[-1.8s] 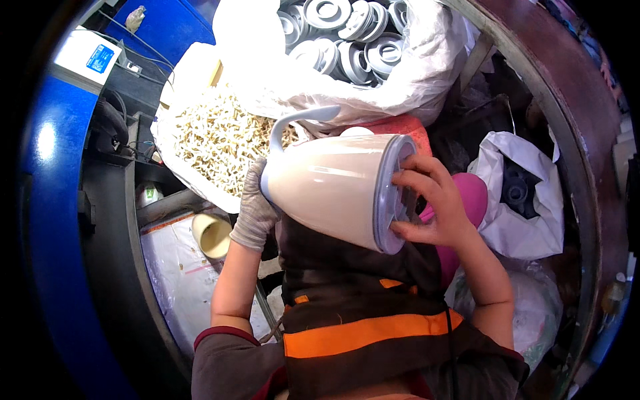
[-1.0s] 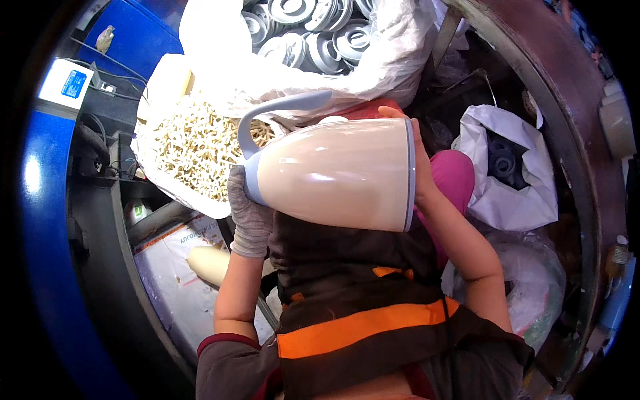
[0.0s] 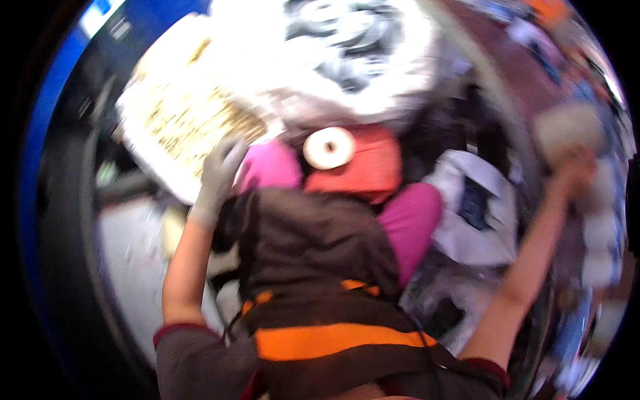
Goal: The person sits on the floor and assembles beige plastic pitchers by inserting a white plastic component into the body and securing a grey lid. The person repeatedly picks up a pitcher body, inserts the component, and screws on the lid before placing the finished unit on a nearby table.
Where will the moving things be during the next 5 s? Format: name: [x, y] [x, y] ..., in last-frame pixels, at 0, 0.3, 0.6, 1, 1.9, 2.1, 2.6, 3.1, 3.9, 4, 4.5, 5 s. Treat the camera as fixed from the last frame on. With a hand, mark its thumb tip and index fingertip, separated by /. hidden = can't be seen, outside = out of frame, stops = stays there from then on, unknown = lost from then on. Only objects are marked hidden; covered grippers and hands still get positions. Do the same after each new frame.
beige pitcher body: [174, 232] [174, 232] [178, 230] [139, 216] [307, 265] [315, 273] [309, 256] [389, 262] [331, 258] [315, 258] stops
grey spout top with handle: hidden hidden hidden hidden hidden hidden hidden hidden [366, 196] [346, 184] [346, 171] [320, 189]
left hand: [238, 143]/[239, 142] [160, 199]/[154, 194] [184, 252]/[174, 234] [131, 201]/[127, 187] [308, 218]/[316, 210] [319, 210]/[315, 219] [255, 147]/[254, 126] [314, 193]/[316, 204] [338, 181]/[355, 186] [315, 188]/[330, 188] [307, 182]/[335, 185] [274, 166]/[314, 178]

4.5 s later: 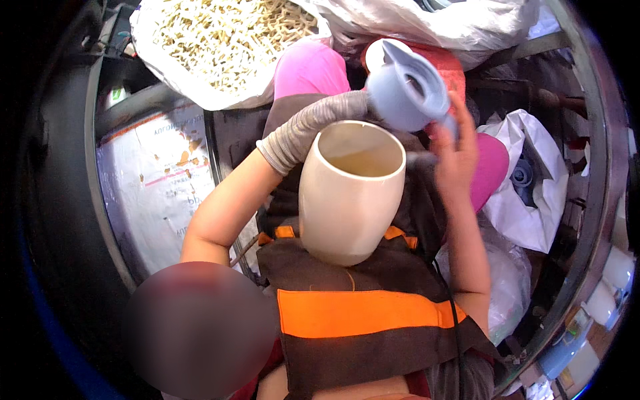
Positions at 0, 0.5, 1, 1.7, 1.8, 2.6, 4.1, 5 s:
beige pitcher body: [352, 195] [353, 196] [353, 203] [368, 200] [373, 198] [426, 82] [434, 132] [301, 41]
grey spout top with handle: [408, 90] [375, 105] [372, 123] [413, 135] [424, 136] [486, 82] [442, 59] [215, 58]
white plastic ring disc: [382, 54] [382, 54] [382, 54] [382, 54] [393, 62] [466, 27] [391, 66] [402, 63]
left hand: [363, 90]/[395, 104] [316, 68]/[365, 91] [336, 120]/[369, 114] [390, 94]/[400, 74] [399, 87]/[403, 64] [485, 51]/[502, 11] [434, 41]/[433, 43] [201, 45]/[229, 39]
right hand: [438, 123]/[447, 97] [424, 110]/[409, 100] [413, 127]/[407, 115] [460, 148]/[459, 174] [468, 151]/[464, 175] [476, 79]/[482, 63] [497, 103]/[489, 110] outside

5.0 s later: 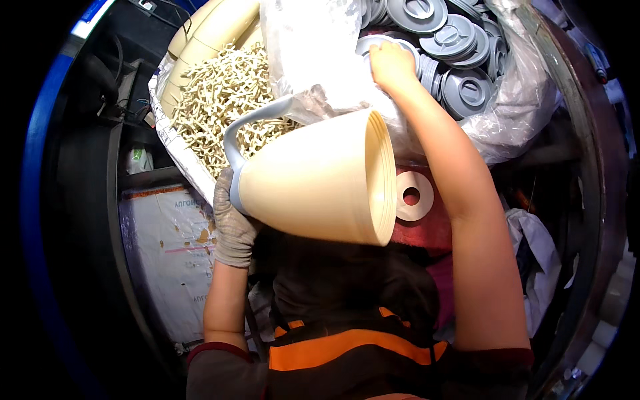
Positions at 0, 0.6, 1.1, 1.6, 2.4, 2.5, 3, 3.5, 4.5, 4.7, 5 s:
beige pitcher body: [320, 178] [362, 185] [372, 233] [387, 213] [620, 247] [619, 243] hidden hidden hidden hidden hidden
grey spout top with handle: [238, 186] [281, 200] [293, 227] [303, 230] hidden hidden hidden hidden hidden hidden hidden
grey round screw lid: [388, 55] [454, 220] [458, 287] [469, 248] hidden hidden hidden hidden hidden hidden hidden
ribbed amber glass mug: [554, 392] [554, 392] [554, 392] [554, 392] [554, 392] [554, 392] [554, 392] [558, 379] [465, 383] outside outside
left hand: [224, 172]/[250, 162] [270, 169]/[297, 161] [296, 190]/[322, 184] [282, 205]/[308, 188] [411, 217]/[411, 220] [406, 240]/[405, 242] [400, 236]/[399, 239] [400, 236]/[399, 238] [399, 241]/[396, 242] stops
right hand: [372, 67]/[378, 54] [447, 249]/[474, 187] [443, 307]/[482, 264] [463, 247]/[469, 220] unknown

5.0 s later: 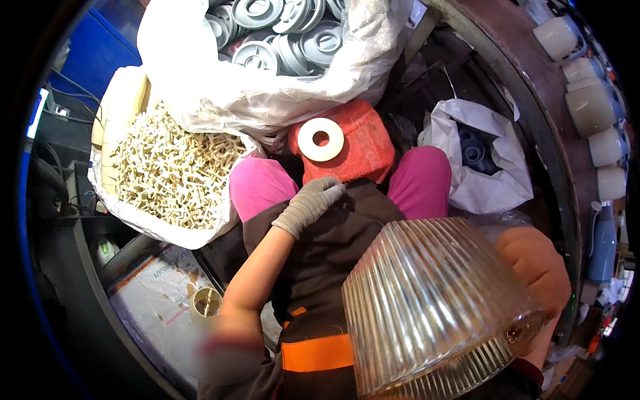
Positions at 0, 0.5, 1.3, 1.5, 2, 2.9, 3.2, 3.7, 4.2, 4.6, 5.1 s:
ribbed amber glass mug: [440, 308] [478, 319] [513, 316] [517, 317] [523, 325] [534, 348] [536, 352] [544, 358] stops
right hand: [493, 334]/[491, 313] [509, 364]/[532, 331] [526, 353]/[556, 331] [531, 349]/[560, 335] [544, 341]/[564, 335] [550, 366]/[567, 352] [571, 365]/[567, 353] [578, 369]/[572, 356] [582, 369]/[568, 365] [574, 374]/[564, 367] [571, 376]/[569, 365]

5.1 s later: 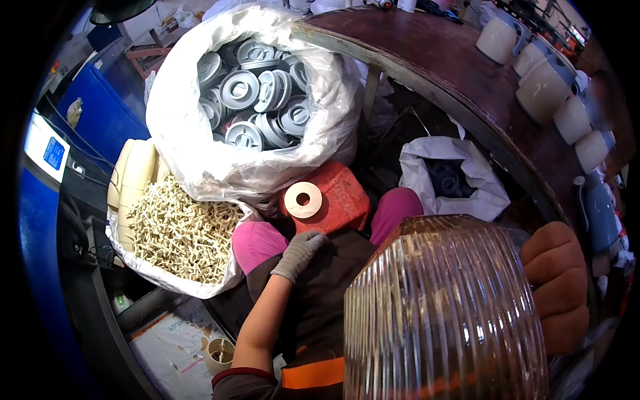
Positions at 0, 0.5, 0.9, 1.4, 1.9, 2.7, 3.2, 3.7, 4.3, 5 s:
ribbed amber glass mug: [444, 311] [447, 312] [453, 314] [454, 312] [566, 167] [560, 200] stops
beige pitcher body: [220, 354] [220, 354] [220, 354] [220, 354] [220, 354] [220, 354] [223, 358] [155, 325] [329, 311] [332, 293]
left hand: [325, 238]/[329, 244] [324, 237]/[327, 244] [325, 238]/[328, 244] [321, 240]/[324, 244] [322, 240]/[324, 244] [318, 237]/[317, 235] [213, 355]/[210, 353] [143, 319]/[141, 308] [321, 288]/[313, 258] [250, 230]/[249, 208]
right hand: [516, 329]/[522, 323] [502, 336]/[521, 324] [505, 344]/[514, 324] [527, 235]/[514, 239] [585, 183]/[574, 183] [575, 198]/[581, 198] [416, 169]/[413, 161] [290, 278]/[277, 231] [353, 291]/[320, 239] [331, 270]/[342, 259]

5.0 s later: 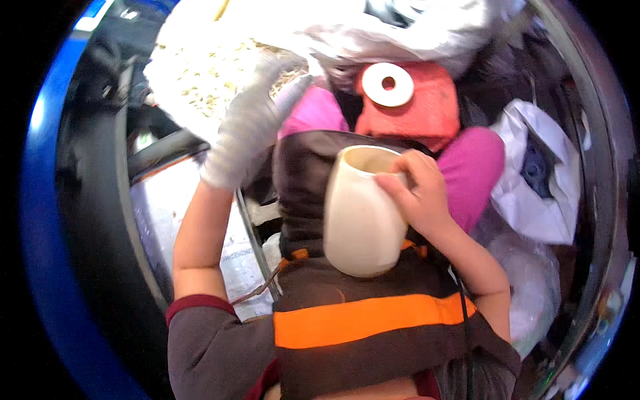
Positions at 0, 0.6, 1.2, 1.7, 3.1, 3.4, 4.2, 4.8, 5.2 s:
beige pitcher body: [366, 212] [420, 222] [429, 228] [411, 224] [373, 207] [369, 203] [375, 209] [365, 218] [368, 217]
grey spout top with handle: hidden hidden hidden hidden hidden hidden [500, 246] [392, 141] [398, 142]
clear plastic bag of parts: [515, 285] [491, 302] [482, 306] [478, 317] [488, 292] [491, 289] [475, 273] stops
left hand: [297, 93]/[306, 66] [381, 149]/[394, 150] [391, 155]/[400, 157] [391, 159]/[402, 162] [361, 150]/[376, 144] [348, 145]/[361, 137] [380, 145]/[401, 146] [344, 107]/[386, 127] [344, 108]/[390, 131]
right hand: [378, 181]/[397, 174] [466, 281]/[467, 286] [488, 276]/[493, 280] [486, 340]/[496, 341] [483, 224]/[483, 228] [476, 239]/[478, 239] [504, 274]/[517, 265] [432, 145]/[425, 156] [434, 147]/[430, 151]

